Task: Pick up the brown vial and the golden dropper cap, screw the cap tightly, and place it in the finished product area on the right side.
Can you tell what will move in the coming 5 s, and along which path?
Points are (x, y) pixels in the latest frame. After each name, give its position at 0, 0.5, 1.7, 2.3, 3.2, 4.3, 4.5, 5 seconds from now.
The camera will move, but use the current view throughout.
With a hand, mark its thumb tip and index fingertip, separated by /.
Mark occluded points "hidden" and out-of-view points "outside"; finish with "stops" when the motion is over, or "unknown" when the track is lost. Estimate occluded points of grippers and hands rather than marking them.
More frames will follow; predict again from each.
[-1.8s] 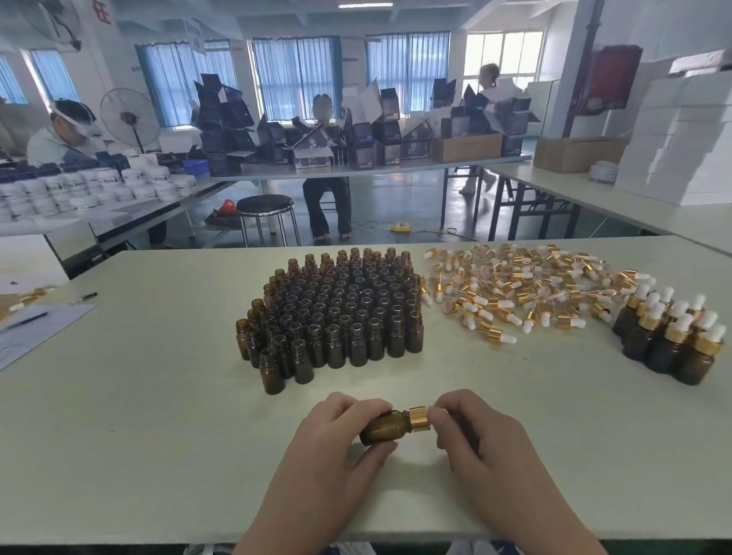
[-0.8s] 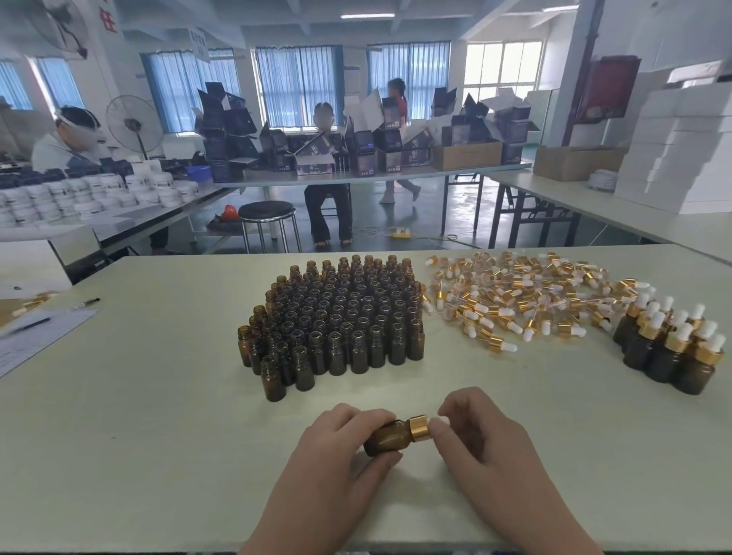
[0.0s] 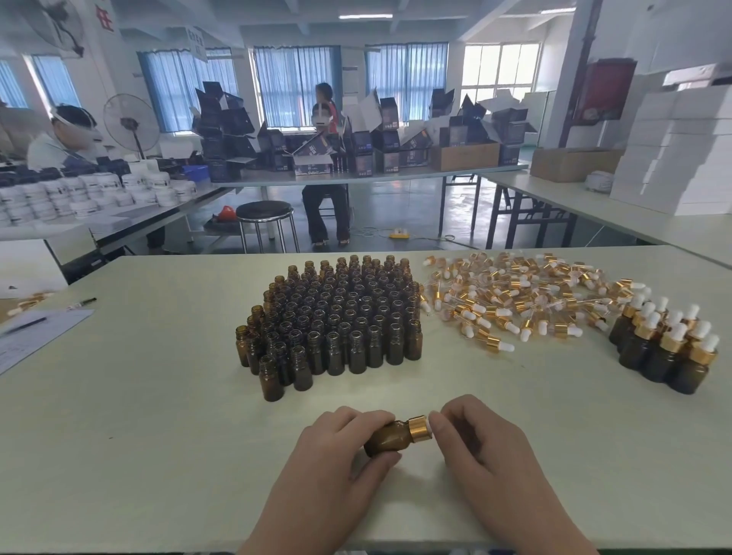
brown glass vial: (389, 437) (484, 414) (612, 333) stops
golden dropper cap: (421, 428) (502, 389) (619, 312) stops
brown glass vial: (245, 348) (245, 348) (245, 348) (245, 348) (245, 348) (197, 314) (309, 353) (373, 403)
golden dropper cap: (494, 343) (494, 343) (494, 343) (494, 343) (498, 338) (496, 330) (490, 315) (443, 381)
left hand: (400, 455)/(406, 418) (380, 436)/(390, 446) (375, 440)/(384, 452) (378, 437)/(385, 447) (237, 352)/(235, 330) (210, 310)/(200, 293) (323, 363)/(331, 339) (387, 409)/(395, 380)
right hand: (428, 416)/(437, 440) (515, 372)/(503, 384) (616, 293)/(618, 289) (500, 338)/(503, 322) (504, 341)/(501, 344) (499, 332)/(495, 331) (493, 317)/(489, 314) (448, 380)/(440, 377)

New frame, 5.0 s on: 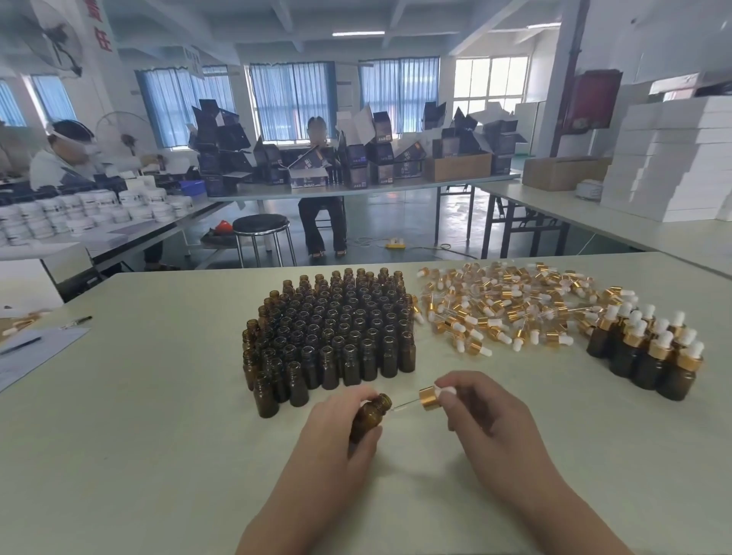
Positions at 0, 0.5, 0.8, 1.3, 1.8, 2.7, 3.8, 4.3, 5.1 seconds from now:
brown glass vial: (367, 418) (376, 428) (378, 433) (380, 439) (380, 439) (382, 443) (539, 366) (592, 342) (597, 348)
golden dropper cap: (431, 397) (426, 404) (410, 417) (411, 427) (411, 426) (412, 436) (547, 343) (598, 320) (605, 327)
left hand: (381, 424)/(388, 395) (386, 437)/(398, 407) (393, 444)/(393, 412) (395, 450)/(399, 420) (397, 450)/(399, 422) (396, 455)/(401, 425) (385, 432)/(401, 432) (388, 439)/(400, 437) (391, 441)/(399, 441)
right hand: (440, 394)/(431, 391) (434, 402)/(426, 397) (425, 414)/(417, 406) (423, 412)/(430, 440) (423, 413)/(429, 430) (426, 416)/(451, 454) (546, 319)/(551, 333) (593, 297)/(604, 305) (547, 314)/(553, 301)

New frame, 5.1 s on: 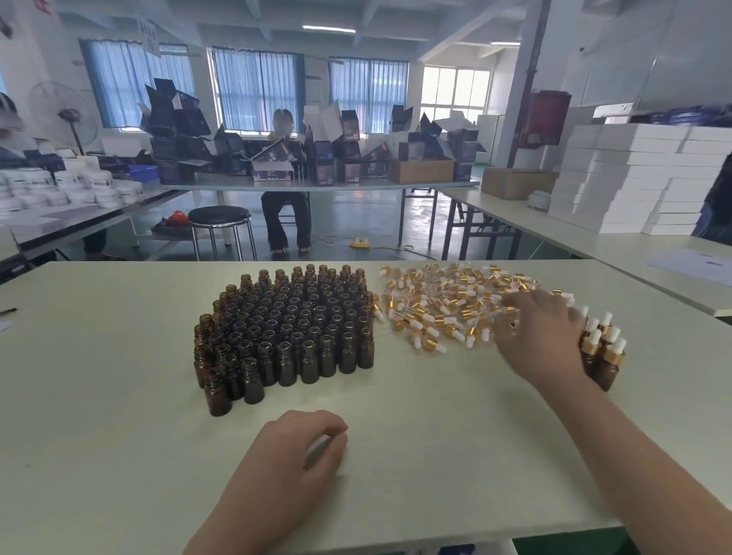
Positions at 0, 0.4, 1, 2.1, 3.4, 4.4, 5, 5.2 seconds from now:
brown glass vial: (217, 395) (217, 395) (218, 387) (319, 399) (316, 410) (327, 420) stops
golden dropper cap: hidden hidden hidden (414, 352) (383, 378) (358, 406) stops
left hand: (346, 435)/(354, 434) (304, 412)/(319, 417) (234, 383)/(204, 367) (333, 395)/(334, 372) (338, 413)/(339, 386) (349, 426)/(339, 405) stops
right hand: (496, 312)/(502, 300) (426, 344)/(426, 324) (427, 346)/(430, 341) (412, 339)/(416, 346) (388, 371)/(382, 373) (364, 389)/(375, 412) (365, 396)/(379, 420) (365, 390)/(394, 421)

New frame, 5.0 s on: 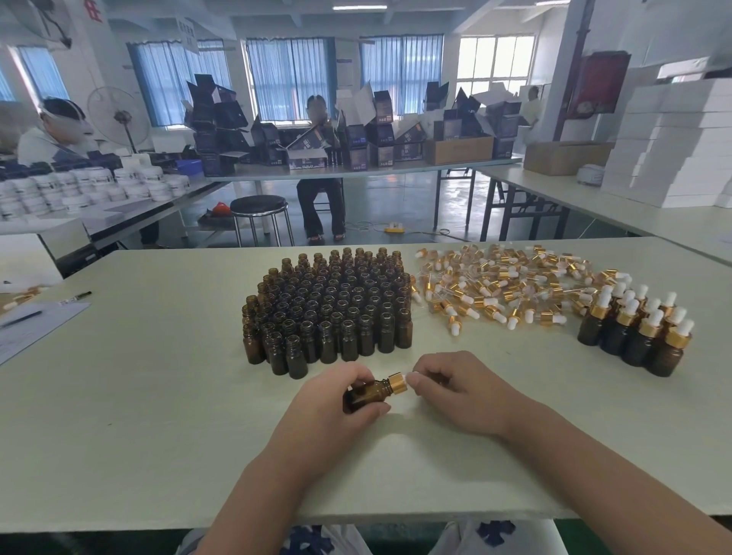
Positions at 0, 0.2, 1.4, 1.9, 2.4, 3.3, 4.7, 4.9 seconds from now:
brown glass vial: (367, 394) (367, 395) (372, 397) (370, 397) (404, 386) (598, 340) (604, 342) (604, 342)
golden dropper cap: (398, 382) (398, 383) (402, 386) (400, 387) (423, 363) (606, 317) (614, 321) (614, 321)
left hand: (389, 402)/(381, 384) (389, 403)/(383, 384) (394, 403)/(387, 389) (392, 403)/(384, 387) (375, 380)/(381, 387) (373, 384)/(380, 383) (298, 337)/(310, 340) (241, 325)/(236, 312)
right hand: (404, 372)/(419, 396) (404, 367)/(433, 398) (411, 362)/(420, 390) (411, 364)/(425, 392) (432, 348)/(434, 357) (607, 293)/(613, 304) (449, 319)/(455, 315) (457, 319)/(462, 318)

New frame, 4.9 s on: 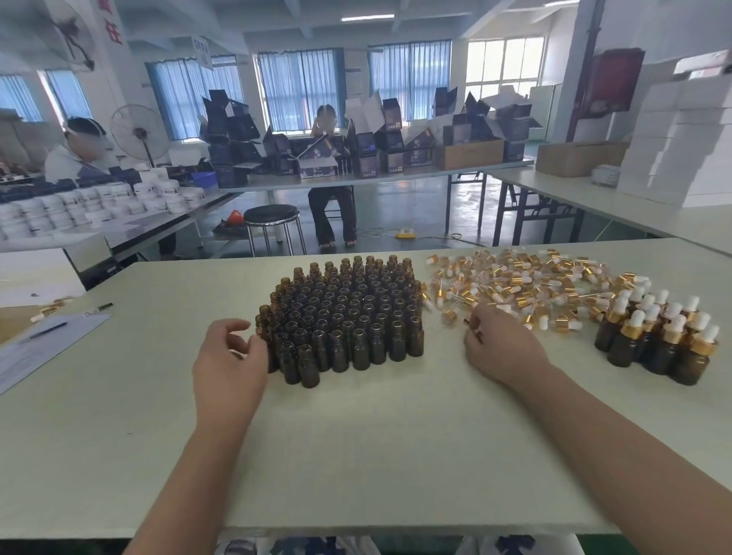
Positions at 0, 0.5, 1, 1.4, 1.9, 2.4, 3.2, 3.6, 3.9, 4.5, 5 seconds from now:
brown glass vial: (270, 356) (266, 351) (294, 329) (374, 376) (372, 381) (377, 392) (380, 395) stops
golden dropper cap: hidden (473, 315) (472, 298) (431, 340) (433, 346) (407, 378) stops
golden dropper cap: hidden hidden (499, 316) (455, 369) (453, 373) (442, 399) (447, 408) stops
left hand: (254, 336)/(249, 322) (272, 348)/(266, 341) (314, 326)/(312, 320) (387, 382)/(386, 365) (386, 387)/(389, 369) (397, 400)/(401, 376) stops
right hand: (469, 326)/(474, 326) (477, 315)/(478, 314) (481, 296)/(476, 292) (439, 329)/(436, 343) (443, 329)/(439, 348) (416, 361)/(429, 390) (418, 353)/(435, 400) (418, 362)/(421, 380) (417, 351)/(434, 398) (414, 354)/(431, 394) (416, 368)/(420, 383)

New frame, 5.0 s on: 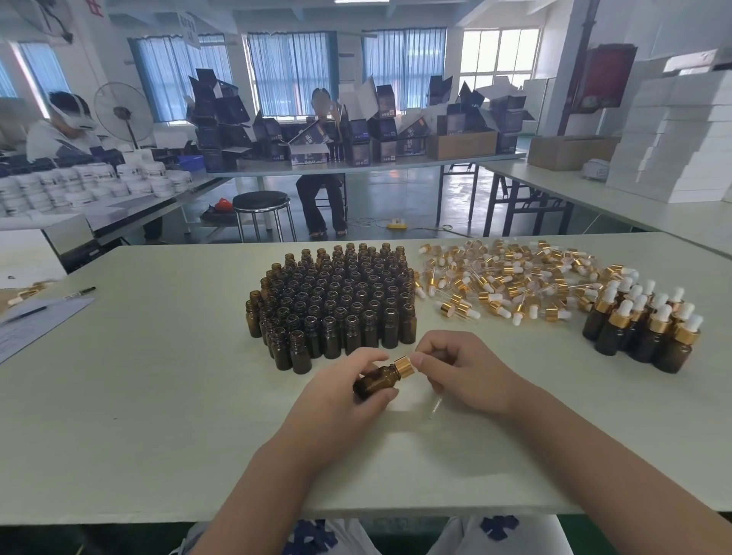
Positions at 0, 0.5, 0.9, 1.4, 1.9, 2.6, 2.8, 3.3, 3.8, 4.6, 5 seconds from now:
brown glass vial: (375, 381) (446, 391) (486, 421) (415, 376) (390, 376) (399, 389) (401, 385) (401, 388) stops
golden dropper cap: (405, 366) (531, 322) (520, 369) (502, 354) (454, 342) (429, 383) stops
golden dropper cap: (440, 398) (501, 402) (549, 405) (531, 397) (485, 380) (470, 409) (466, 418) (465, 420) (464, 422) hidden hidden
left hand: (395, 388)/(393, 359) (390, 373)/(385, 358) (490, 402)/(448, 356) (428, 379)/(424, 361) (404, 382)/(403, 350) (414, 397)/(424, 369) (414, 392)/(424, 365) (417, 395)/(425, 365) stops
right hand: (409, 354)/(413, 369) (533, 305)/(546, 327) (524, 353)/(523, 374) (509, 341)/(501, 362) (460, 330)/(458, 347) (441, 363)/(452, 403) (445, 354)/(443, 393) (449, 352)/(449, 397) (445, 357)/(448, 398) (444, 361)/(444, 392) (445, 364)/(440, 382)

